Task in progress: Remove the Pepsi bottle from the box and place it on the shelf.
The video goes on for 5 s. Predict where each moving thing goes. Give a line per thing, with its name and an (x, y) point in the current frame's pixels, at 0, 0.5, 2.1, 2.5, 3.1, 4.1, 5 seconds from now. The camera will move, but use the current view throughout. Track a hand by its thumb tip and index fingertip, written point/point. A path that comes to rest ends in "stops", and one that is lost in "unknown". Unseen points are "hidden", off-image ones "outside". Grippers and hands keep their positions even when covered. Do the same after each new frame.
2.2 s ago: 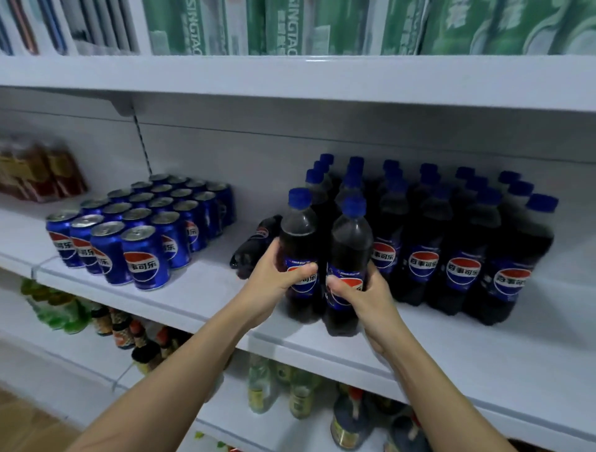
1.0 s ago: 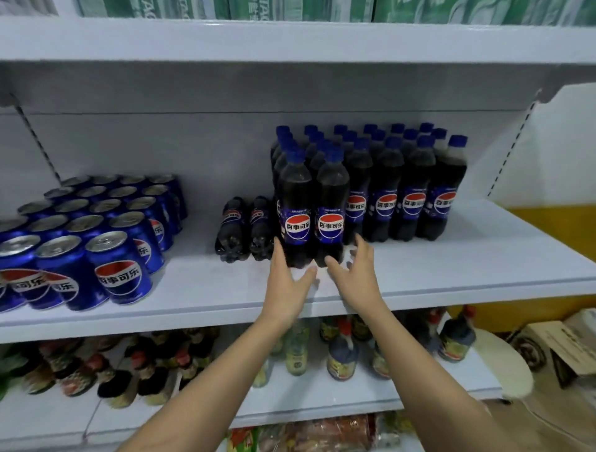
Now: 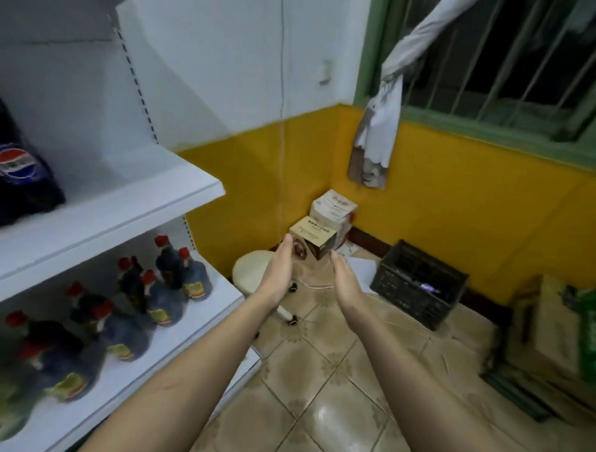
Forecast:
Pepsi bottle with blue cap: (428, 288) (428, 288) (428, 288) (428, 288) (419, 293) (450, 151) (409, 139)
Pepsi bottle with blue cap: hidden hidden (442, 298) (442, 298) (438, 289) (483, 133) (462, 117)
left hand: (287, 234)/(296, 233) (363, 224)/(368, 230) (424, 278)/(423, 276) (416, 294)/(416, 288) (429, 285)/(424, 286) (457, 132)/(463, 140) (447, 131)/(428, 119)
right hand: (334, 249)/(331, 246) (393, 240)/(386, 240) (434, 288)/(440, 292) (430, 307)/(445, 302) (433, 287)/(438, 293) (478, 137)/(482, 138) (464, 126)/(453, 121)

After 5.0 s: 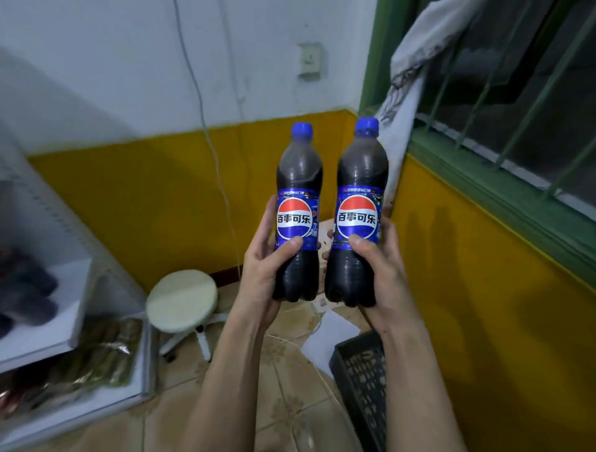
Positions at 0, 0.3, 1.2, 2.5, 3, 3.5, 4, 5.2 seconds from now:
Pepsi bottle with blue cap: (298, 214) (158, 238) hidden outside outside outside outside outside
Pepsi bottle with blue cap: (359, 214) (211, 229) outside outside outside outside outside outside
left hand: (302, 241)/(280, 199) (155, 272)/(125, 225) unknown
right hand: (344, 241)/(358, 212) (208, 256)/(235, 222) outside outside outside outside outside outside

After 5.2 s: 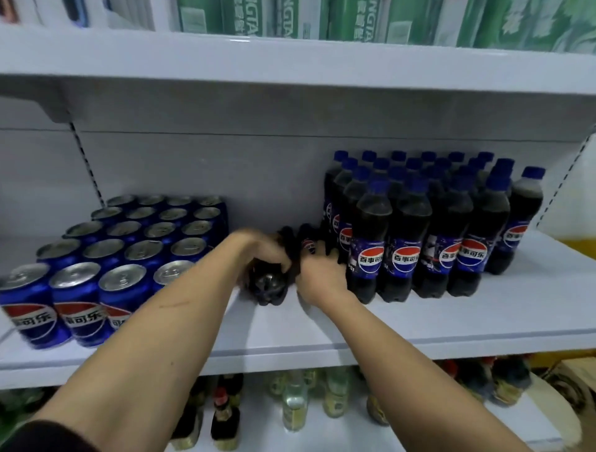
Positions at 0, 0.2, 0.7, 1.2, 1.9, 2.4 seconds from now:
Pepsi bottle with blue cap: (270, 268) (266, 270) (268, 276) (401, 305) (558, 269) (527, 237)
Pepsi bottle with blue cap: (308, 253) (304, 277) (307, 289) (498, 354) outside (547, 238)
left hand: (282, 274)/(271, 277) (290, 261)/(275, 251) (291, 266)/(272, 264) (421, 271)/(389, 272) outside/(531, 245) (536, 244)/(504, 213)
right hand: (302, 275)/(307, 249) (283, 270)/(315, 241) (291, 290)/(310, 279) (500, 380)/(460, 336) (591, 299)/outside (534, 262)/(542, 232)

